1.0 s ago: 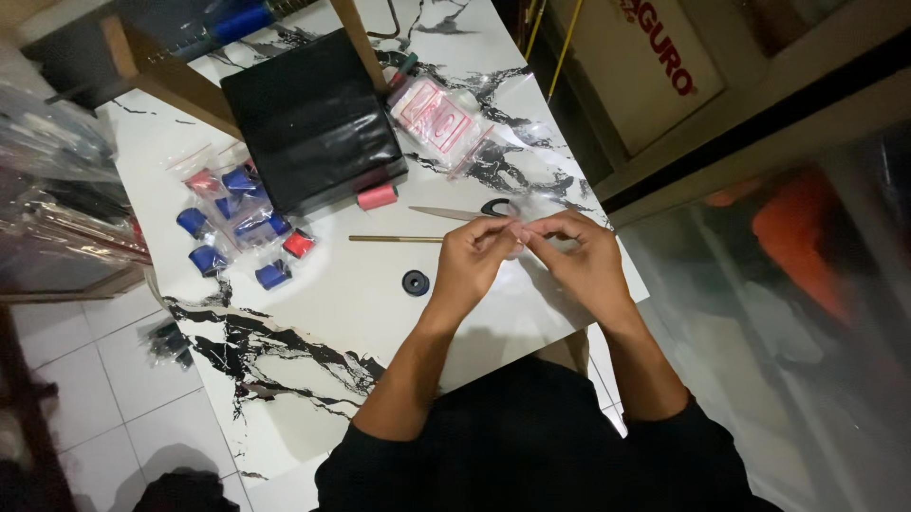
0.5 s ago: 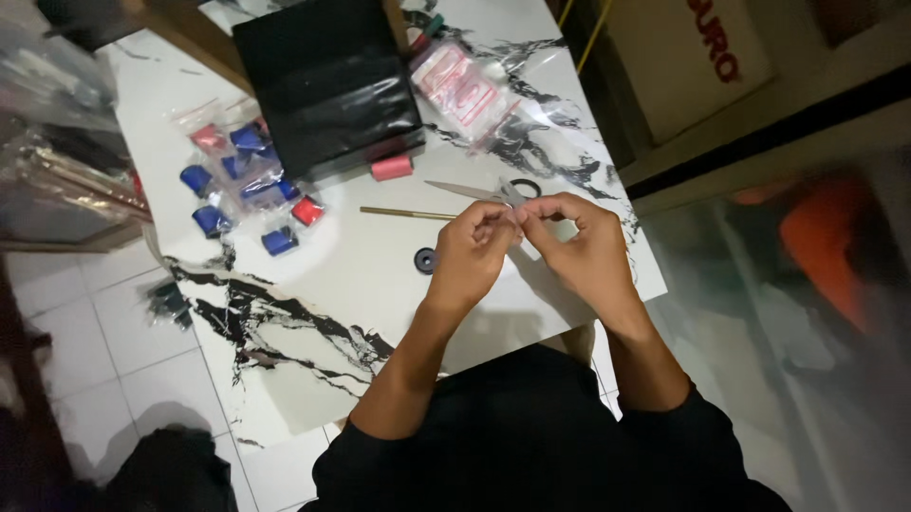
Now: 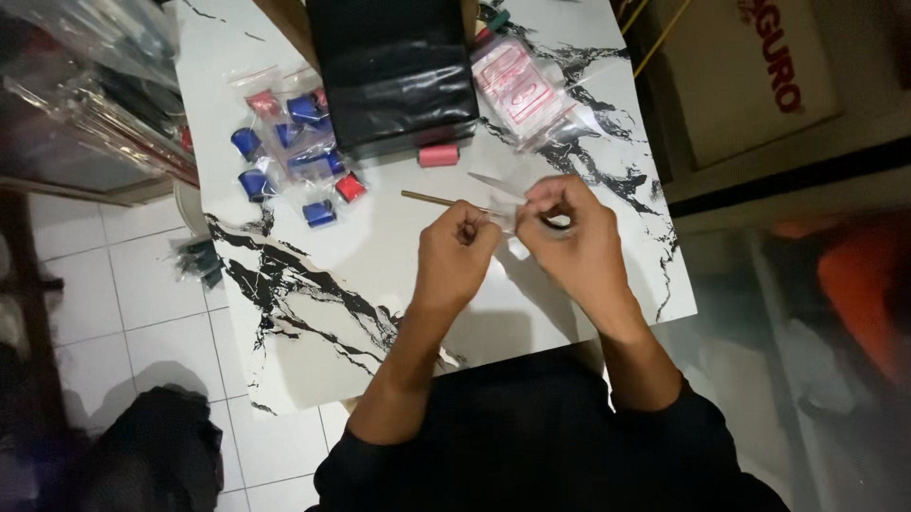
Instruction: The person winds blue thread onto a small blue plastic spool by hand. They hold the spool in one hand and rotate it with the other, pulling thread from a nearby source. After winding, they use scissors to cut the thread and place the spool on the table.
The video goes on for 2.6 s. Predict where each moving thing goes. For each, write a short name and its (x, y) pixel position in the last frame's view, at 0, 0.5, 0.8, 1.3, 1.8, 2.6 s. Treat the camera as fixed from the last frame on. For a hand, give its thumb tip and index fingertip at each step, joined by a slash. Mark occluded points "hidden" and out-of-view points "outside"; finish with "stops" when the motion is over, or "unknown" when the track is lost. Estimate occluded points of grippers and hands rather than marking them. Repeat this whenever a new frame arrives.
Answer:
small clear plastic bag: (505, 220) (468, 212) (476, 222) (495, 208) (486, 213) (488, 213)
left hand: (487, 226)/(487, 235) (456, 237)/(458, 254) (444, 230)/(439, 251) (434, 233)/(434, 244) (473, 219)/(475, 211) (466, 225)/(463, 217)
right hand: (523, 219)/(528, 199) (490, 233)/(481, 231) (476, 246)/(485, 249) (500, 220)/(507, 216) (498, 234)/(490, 223) (504, 229)/(507, 224)

